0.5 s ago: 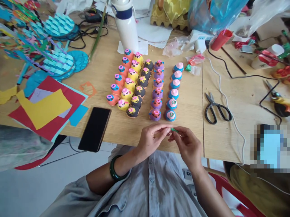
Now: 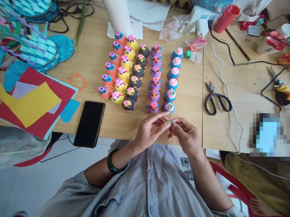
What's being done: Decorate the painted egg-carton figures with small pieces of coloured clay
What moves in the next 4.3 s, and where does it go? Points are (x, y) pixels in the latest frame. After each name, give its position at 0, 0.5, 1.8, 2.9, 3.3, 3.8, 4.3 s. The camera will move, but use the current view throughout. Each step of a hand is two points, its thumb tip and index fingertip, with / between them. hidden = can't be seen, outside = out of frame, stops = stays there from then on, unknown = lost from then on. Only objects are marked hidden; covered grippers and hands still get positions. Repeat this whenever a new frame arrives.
green clay lump: (171, 123) (171, 128) (170, 127) (169, 123) (169, 122) (167, 124) (165, 125)
left hand: (169, 124)/(172, 117) (170, 125)/(172, 121) (169, 121)/(169, 124) (169, 119)/(172, 119) (170, 123)/(173, 122) (167, 116)/(169, 118) (167, 122)/(171, 121)
right hand: (172, 125)/(170, 123) (172, 123)/(169, 128) (171, 124)/(167, 128) (172, 122)/(167, 127) (172, 121)/(170, 127) (175, 121)/(172, 117) (172, 126)/(169, 119)

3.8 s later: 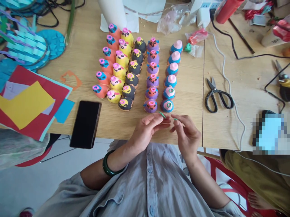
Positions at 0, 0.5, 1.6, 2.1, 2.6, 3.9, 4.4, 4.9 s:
green clay lump: (165, 123) (163, 125) (152, 124) stops
small green clay ring: (163, 115) (166, 117) (167, 120) (165, 119) (162, 118) (166, 121) stops
left hand: (165, 116)/(168, 117) (165, 122)/(169, 121) (169, 121)/(170, 114) (167, 118)/(168, 118) (166, 118)/(168, 119) (164, 115)/(166, 115) (163, 114)/(167, 115) (165, 117)/(167, 118)
right hand: (174, 120)/(170, 116) (171, 125)/(167, 118) (170, 121)/(169, 127) (167, 122)/(166, 127) (166, 123)/(165, 125) (167, 121)/(165, 118) (171, 120)/(165, 121) (167, 121)/(167, 119)

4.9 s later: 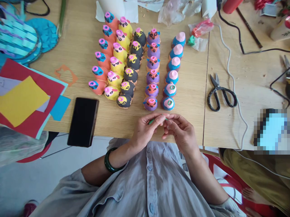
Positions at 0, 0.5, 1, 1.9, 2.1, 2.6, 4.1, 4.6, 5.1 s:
small green clay ring: (167, 119) (169, 118) (170, 119) (166, 122) (167, 122) (167, 121) (168, 118) (184, 88) (174, 72)
left hand: (165, 115)/(168, 116) (167, 117)/(170, 117) (169, 118)/(171, 120) (168, 123)/(169, 127) (168, 121)/(167, 128) (166, 116)/(164, 128) (166, 119)/(169, 119) (158, 116)/(163, 115) (159, 119)/(165, 118)
right hand: (167, 120)/(167, 118) (173, 118)/(173, 116) (174, 119)/(174, 112) (169, 122)/(165, 121) (169, 122)/(166, 119) (171, 120)/(168, 117) (168, 118)/(169, 117) (186, 88)/(186, 90) (178, 71)/(178, 73)

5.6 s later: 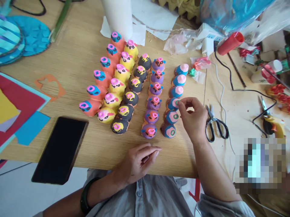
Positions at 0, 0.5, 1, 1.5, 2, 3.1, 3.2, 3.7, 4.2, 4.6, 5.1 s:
green clay lump: hidden hidden hidden hidden (163, 163) (160, 167) (158, 167) (151, 168) (144, 168) (142, 165) (141, 166)
left hand: (157, 152)/(163, 150) (157, 153)/(163, 151) (157, 152)/(163, 152) (157, 151)/(164, 147) (165, 171)/(165, 152) (161, 173)/(159, 163) (160, 171)/(159, 163) (151, 163)/(155, 162) (165, 170)/(166, 166) (162, 165)/(159, 163) (161, 165)/(160, 164)
right hand: (179, 103)/(180, 104) (187, 104)/(180, 97) (186, 112)/(174, 98) (181, 141)/(172, 134) (162, 166)/(159, 165) (159, 170)/(159, 168) (158, 170)/(158, 169) (168, 171)/(167, 159) (165, 170)/(166, 157) (161, 173)/(157, 167) (161, 172)/(155, 171)

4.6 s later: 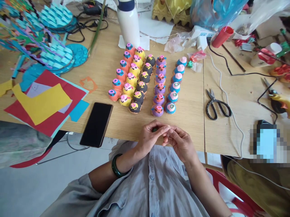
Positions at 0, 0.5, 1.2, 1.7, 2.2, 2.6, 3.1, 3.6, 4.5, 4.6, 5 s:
left hand: (170, 127)/(168, 129) (169, 127)/(169, 129) (169, 125)/(168, 127) (169, 125)/(171, 123) (168, 125)/(169, 120) (167, 125)/(169, 124) (168, 125)/(169, 125) (167, 124)/(168, 121) (167, 125)/(166, 128) stops
right hand: (169, 129)/(166, 130) (169, 129)/(165, 133) (169, 126)/(164, 133) (169, 125)/(165, 129) (169, 125)/(166, 129) (169, 126)/(166, 128) (169, 126)/(167, 130) (169, 125)/(167, 129) (170, 127)/(169, 125) (171, 127)/(170, 122) (170, 127)/(171, 126)

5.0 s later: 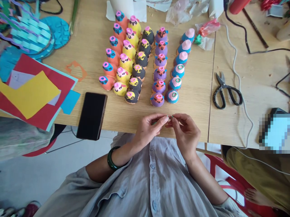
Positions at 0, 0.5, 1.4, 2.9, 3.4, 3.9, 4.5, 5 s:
green clay lump: hidden (155, 124) (134, 126) hidden hidden (105, 128) (158, 109) (158, 104)
small green clay ring: (171, 118) (169, 119) (168, 118) (169, 119) (169, 119) (173, 118) (179, 102) (177, 99)
left hand: (170, 117)/(170, 118) (168, 119)/(169, 123) (146, 117)/(151, 114) (104, 116)/(78, 102) (105, 114)/(79, 101) (121, 115)/(122, 107) (178, 104)/(178, 107) (179, 97)/(176, 103)
right hand: (172, 119)/(173, 117) (172, 121)/(167, 118) (169, 120)/(168, 119) (170, 118)/(169, 117) (169, 118)/(169, 118) (173, 116)/(172, 116) (181, 105)/(178, 101) (177, 103)/(174, 99)

